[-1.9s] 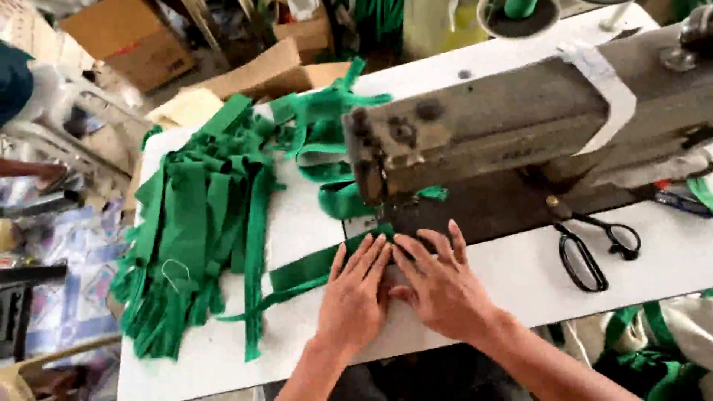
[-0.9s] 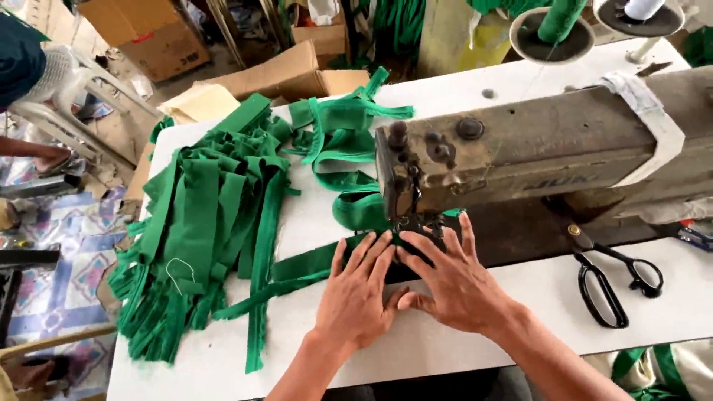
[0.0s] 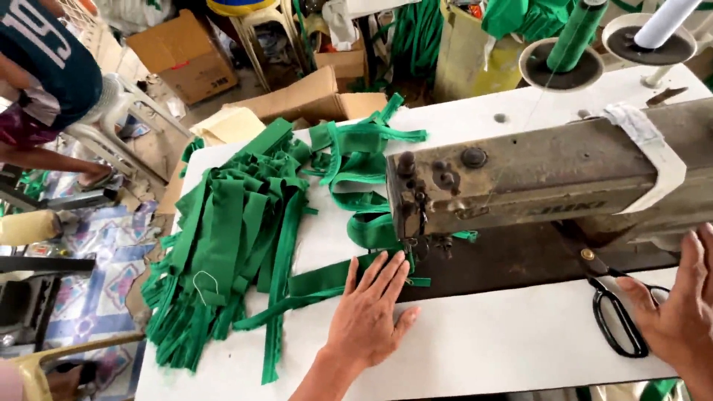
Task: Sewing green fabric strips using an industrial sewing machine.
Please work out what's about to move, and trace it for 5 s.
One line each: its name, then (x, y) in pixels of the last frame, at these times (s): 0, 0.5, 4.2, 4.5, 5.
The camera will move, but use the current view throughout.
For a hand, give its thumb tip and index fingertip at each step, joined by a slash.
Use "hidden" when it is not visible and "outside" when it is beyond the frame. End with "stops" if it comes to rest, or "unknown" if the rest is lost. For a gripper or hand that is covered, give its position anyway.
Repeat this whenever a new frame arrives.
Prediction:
green fabric strip with zipper: (325, 282) (326, 279) (343, 267) (344, 271) (374, 294)
left hand: (417, 308)/(407, 263) (417, 298)/(405, 257) (334, 285)/(330, 279) (331, 290)/(325, 293) (366, 341)/(360, 338)
right hand: (624, 282)/(690, 235) (626, 280)/(694, 236) (575, 322)/(580, 301) (492, 333)/(498, 313) (410, 311)/(406, 286)

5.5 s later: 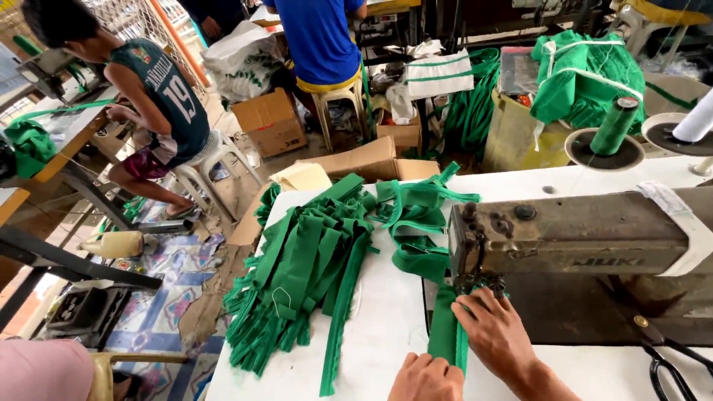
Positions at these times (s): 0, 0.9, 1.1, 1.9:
green fabric strip with zipper: (448, 334) (457, 342) (460, 339) (474, 301)
left hand: (466, 379)/(442, 394) outside outside (472, 339)/(459, 340)
right hand: (466, 316)/(457, 304) (470, 319)/(462, 316) (474, 334)/(464, 329) (485, 315)/(484, 300)

